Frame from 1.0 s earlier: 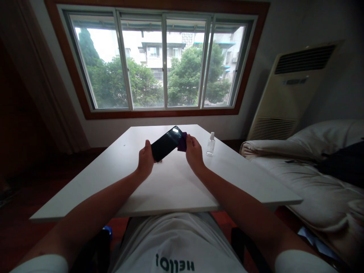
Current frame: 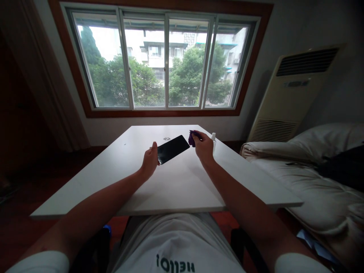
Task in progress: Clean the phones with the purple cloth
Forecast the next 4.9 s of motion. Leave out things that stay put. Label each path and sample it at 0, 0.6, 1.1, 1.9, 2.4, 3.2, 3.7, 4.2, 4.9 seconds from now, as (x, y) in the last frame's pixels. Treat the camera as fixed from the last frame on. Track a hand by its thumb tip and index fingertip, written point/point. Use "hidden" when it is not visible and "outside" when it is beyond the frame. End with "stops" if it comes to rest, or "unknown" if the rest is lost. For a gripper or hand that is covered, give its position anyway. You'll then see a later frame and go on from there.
smartphone with cream back: (172, 149) (173, 154) (173, 156) (173, 157) (171, 154) (169, 159) (170, 155) (170, 153) (171, 150)
purple cloth: (193, 139) (165, 154) (169, 153) (171, 154) (170, 153) (168, 158) (170, 158) (163, 152) (152, 148)
left hand: (156, 143)/(159, 155) (161, 144)/(163, 156) (160, 142)/(163, 156) (174, 167)/(175, 147) (164, 157)/(174, 150) (160, 162)/(173, 151) (165, 156)/(175, 155) (165, 156)/(168, 146) (151, 140)/(153, 143)
right hand: (195, 134)/(194, 131) (171, 154)/(163, 145) (178, 146)/(182, 136) (177, 161)/(174, 144) (176, 159)/(177, 144) (176, 162)/(174, 147) (174, 160)/(176, 144) (176, 159)/(179, 144) (177, 158)/(181, 143)

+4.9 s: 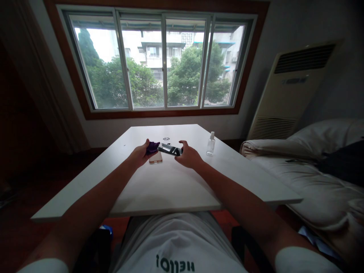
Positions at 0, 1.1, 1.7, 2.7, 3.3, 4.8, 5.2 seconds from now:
smartphone with cream back: (170, 149) (169, 152) (171, 151) (165, 155) (166, 153) stops
purple cloth: (152, 148) (151, 151) hidden (154, 160) stops
right hand: (177, 157)/(180, 142) (177, 158)/(178, 141) (178, 157)/(181, 141) (173, 159)/(173, 141) stops

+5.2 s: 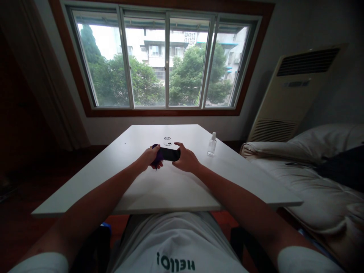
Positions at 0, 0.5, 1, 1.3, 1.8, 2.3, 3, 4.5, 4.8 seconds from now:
purple cloth: (156, 156) (156, 160) (157, 159) (157, 156) (158, 157) (156, 157) (156, 151) (159, 145) (159, 148)
left hand: (162, 145)/(164, 153) (165, 153)/(165, 155) (165, 149)/(164, 160) (161, 146)/(163, 158) (164, 146)/(166, 152) (165, 151)/(166, 151) (165, 146)/(164, 143) (163, 149)/(160, 139) (162, 149)/(161, 145)
right hand: (175, 162)/(175, 143) (175, 164)/(175, 146) (177, 161)/(177, 143) (176, 161)/(177, 143) (177, 162)/(176, 144) (176, 162)/(172, 145) (175, 162)/(172, 144) (175, 162)/(169, 160) (175, 163)/(168, 159)

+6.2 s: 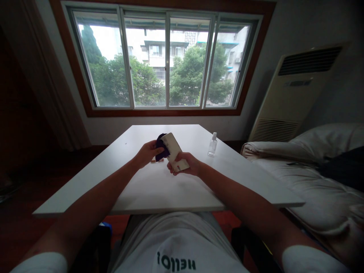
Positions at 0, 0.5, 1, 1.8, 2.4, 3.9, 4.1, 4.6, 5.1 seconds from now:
smartphone with cream back: (175, 152) (172, 154) (173, 153) (172, 153) (174, 151) (168, 150) stops
left hand: (164, 150)/(164, 145) (167, 145)/(167, 144) (162, 141)/(163, 145) (162, 142)/(164, 144) (169, 150)/(168, 143) (170, 153)/(166, 147) (171, 155)/(165, 147) (168, 148)/(165, 143) (165, 144)/(164, 143)
right hand: (177, 160)/(168, 160) (174, 161)/(165, 163) (175, 159)/(166, 161) (173, 161)/(166, 163) (176, 158)/(168, 162) (170, 161)/(168, 155) (171, 163)/(168, 152) (171, 161)/(168, 149) (170, 161)/(174, 147)

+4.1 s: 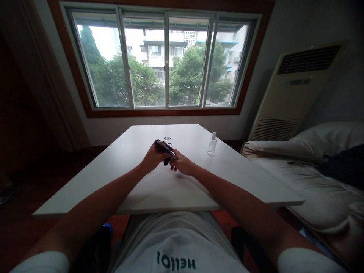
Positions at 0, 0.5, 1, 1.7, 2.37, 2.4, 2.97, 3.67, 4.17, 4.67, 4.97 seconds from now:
purple cloth: (164, 152) (163, 147) (161, 146) (151, 144) (159, 150) (160, 150) (160, 150) (159, 149) (164, 144) (169, 141) (170, 143)
left hand: (171, 155)/(165, 147) (167, 148)/(164, 143) (164, 144)/(164, 143) (156, 138)/(162, 142) (158, 143)/(162, 145) (159, 143)/(163, 145) unknown
right hand: (170, 162)/(167, 152) (170, 160)/(167, 148) (170, 161)/(173, 147) (165, 165)/(171, 147) (162, 162)/(166, 160) (163, 162)/(166, 159) (165, 166)/(171, 161) (162, 164)/(167, 166) (170, 154)/(166, 159) (173, 152)/(168, 155) (172, 154)/(171, 155)

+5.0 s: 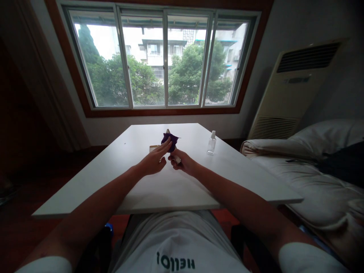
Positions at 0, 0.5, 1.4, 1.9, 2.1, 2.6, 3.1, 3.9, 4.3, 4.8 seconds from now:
smartphone with cream back: (172, 149) (168, 153) (171, 155) (170, 150) (169, 152) (164, 162) (166, 161) (167, 158) (168, 160) (176, 148)
purple cloth: (169, 142) (161, 142) (165, 141) (166, 144) (165, 144) (165, 153) (169, 159) (173, 157) (173, 157) (183, 145)
left hand: (165, 159)/(174, 142) (169, 154)/(176, 145) (172, 158)/(178, 148) (158, 139)/(157, 138) unknown
right hand: (171, 153)/(170, 154) (166, 158)/(168, 161) (169, 154)/(168, 157) (175, 143)/(165, 154) (175, 143)/(163, 156) (166, 154)/(174, 145) (169, 155)/(170, 150) (168, 153)/(170, 151) (170, 150)/(170, 150) (182, 139)/(183, 137)

